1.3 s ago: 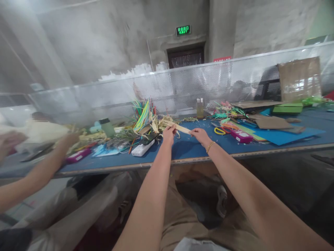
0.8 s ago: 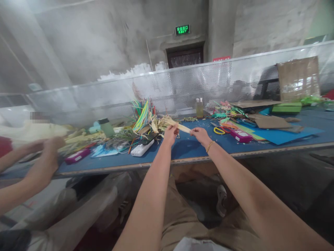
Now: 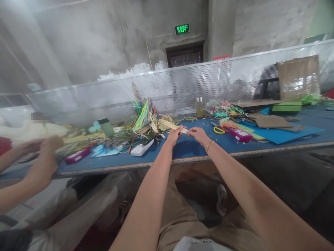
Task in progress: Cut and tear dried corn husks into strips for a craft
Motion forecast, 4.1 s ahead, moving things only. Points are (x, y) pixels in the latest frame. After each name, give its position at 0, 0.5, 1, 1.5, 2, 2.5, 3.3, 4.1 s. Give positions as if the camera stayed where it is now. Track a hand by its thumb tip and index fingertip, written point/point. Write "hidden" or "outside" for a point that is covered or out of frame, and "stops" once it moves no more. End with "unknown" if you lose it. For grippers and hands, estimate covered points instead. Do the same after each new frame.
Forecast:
pale dried corn husk bundle: (176, 128) (178, 127) (177, 127) (183, 125) (190, 128) (188, 137) stops
left hand: (183, 126)/(186, 129) (177, 122)/(180, 128) (175, 122)/(179, 127) (170, 122)/(163, 121) (188, 132)/(188, 134) (193, 126)/(192, 127) (193, 126)/(193, 130) (192, 127)/(191, 130)
right hand: (187, 132)/(188, 135) (188, 130)/(188, 133) (188, 128)/(189, 131) (195, 127)/(196, 128) (189, 128)/(190, 129) (193, 124)/(192, 125) (195, 125)/(193, 122) (194, 125)/(193, 125)

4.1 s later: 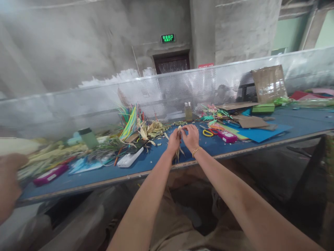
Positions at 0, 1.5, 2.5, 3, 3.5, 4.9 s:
left hand: (182, 132)/(181, 135) (181, 132)/(181, 136) (183, 131)/(182, 137) (184, 131)/(183, 138) (186, 134)/(185, 140) (168, 136)/(169, 140)

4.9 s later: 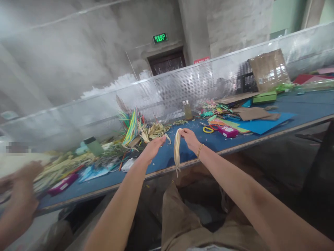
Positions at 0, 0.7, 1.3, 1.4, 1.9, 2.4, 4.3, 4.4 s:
pale dried corn husk bundle: (177, 146) (172, 149) (175, 136) (175, 134) (177, 127) (178, 129) (185, 124) (185, 124)
left hand: (166, 137)/(168, 141) (174, 150)/(177, 151) (176, 144)/(177, 146) (176, 143)/(177, 145) (177, 134)/(177, 137) (180, 118)/(180, 121) (182, 132)/(182, 134) (183, 132)/(183, 134)
right hand: (178, 130)/(180, 134) (174, 133)/(176, 136) (177, 122)/(177, 126) (178, 120)/(179, 124) (180, 118)/(181, 121) (178, 116)/(179, 120) (188, 117)/(189, 118) (188, 117)/(189, 118)

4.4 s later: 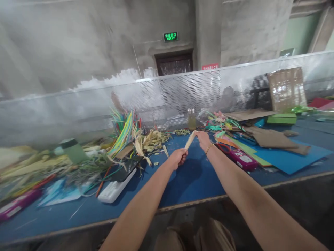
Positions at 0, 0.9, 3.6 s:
pale dried corn husk bundle: (189, 142) (188, 143) (177, 158)
left hand: (187, 151)/(187, 155) (182, 151)/(181, 157) (181, 144)/(183, 149)
right hand: (194, 132)/(195, 134) (192, 133)/(192, 134) (177, 137)/(181, 141)

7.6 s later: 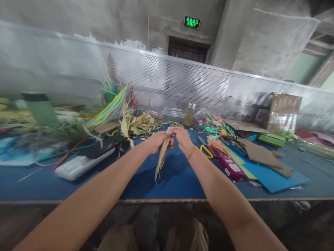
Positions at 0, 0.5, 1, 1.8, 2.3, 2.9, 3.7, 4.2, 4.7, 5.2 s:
pale dried corn husk bundle: (164, 149) (171, 142) (176, 135) (177, 137) (177, 136) (170, 128) (171, 129) (171, 128) (159, 129) (151, 136)
left hand: (174, 135)/(174, 136) (175, 143)/(175, 144) (174, 141)/(174, 144) (176, 143)/(173, 148) (174, 145)/(171, 148) (169, 139)/(168, 142) (170, 135)/(174, 140) (169, 139)/(170, 141) (163, 139)/(162, 139) (157, 141)/(157, 140)
right hand: (170, 128)/(171, 131) (180, 127)/(181, 129) (184, 126)/(185, 128) (187, 127)/(189, 128) (186, 126)/(187, 128) (168, 131)/(170, 136) unknown

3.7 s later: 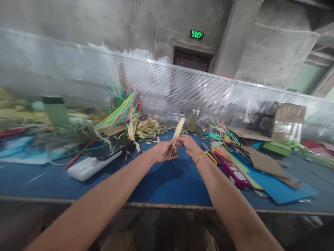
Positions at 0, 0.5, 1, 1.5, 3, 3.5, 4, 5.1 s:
pale dried corn husk bundle: (177, 134) (177, 133) (165, 134) (156, 140) hidden hidden (159, 142) (184, 139)
thin blue pipe cleaner: hidden hidden hidden hidden hidden (129, 128) (130, 121) (173, 122)
left hand: (175, 140)/(180, 145) (174, 144)/(175, 146) (168, 144)/(168, 143) (162, 146)/(162, 144) unknown

